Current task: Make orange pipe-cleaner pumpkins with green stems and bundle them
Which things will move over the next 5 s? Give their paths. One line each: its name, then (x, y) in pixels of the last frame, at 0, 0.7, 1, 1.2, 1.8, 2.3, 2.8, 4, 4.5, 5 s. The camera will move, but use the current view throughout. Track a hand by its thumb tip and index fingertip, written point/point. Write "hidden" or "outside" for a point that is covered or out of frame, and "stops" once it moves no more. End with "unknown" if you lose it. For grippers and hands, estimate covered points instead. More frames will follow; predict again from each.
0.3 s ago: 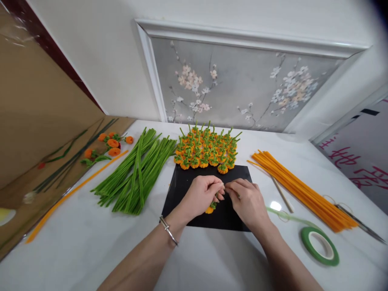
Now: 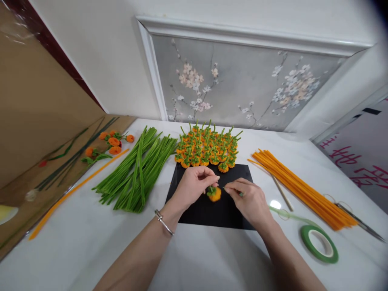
orange pipe-cleaner pumpkin with green stem: (214, 193) (212, 197) (217, 187) (225, 184) (229, 183) (229, 190) (212, 159) (205, 180) (196, 182) (169, 166)
left hand: (219, 177)/(217, 182) (215, 170)/(211, 177) (209, 164)/(205, 171) (212, 166)/(209, 173) (222, 180)/(222, 175) (230, 188)/(227, 187) (211, 169)/(208, 169) (217, 185)/(213, 190) (208, 185)/(206, 189) (177, 174)/(172, 180)
right hand: (229, 187)/(223, 189) (228, 189)/(221, 189) (226, 195)/(219, 184) (222, 190)/(224, 177) (230, 184)/(224, 178) (232, 183)/(226, 185) (240, 177)/(236, 165) (222, 187)/(218, 196) (214, 192)/(210, 189) (214, 193)/(208, 187)

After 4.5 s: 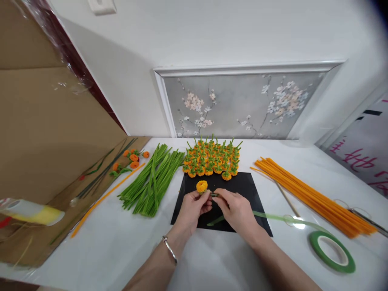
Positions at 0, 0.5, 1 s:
orange pipe-cleaner pumpkin with green stem: (202, 188) (179, 174) (180, 173)
left hand: (211, 189)/(211, 194) (185, 181)/(181, 186) (177, 172)/(178, 176)

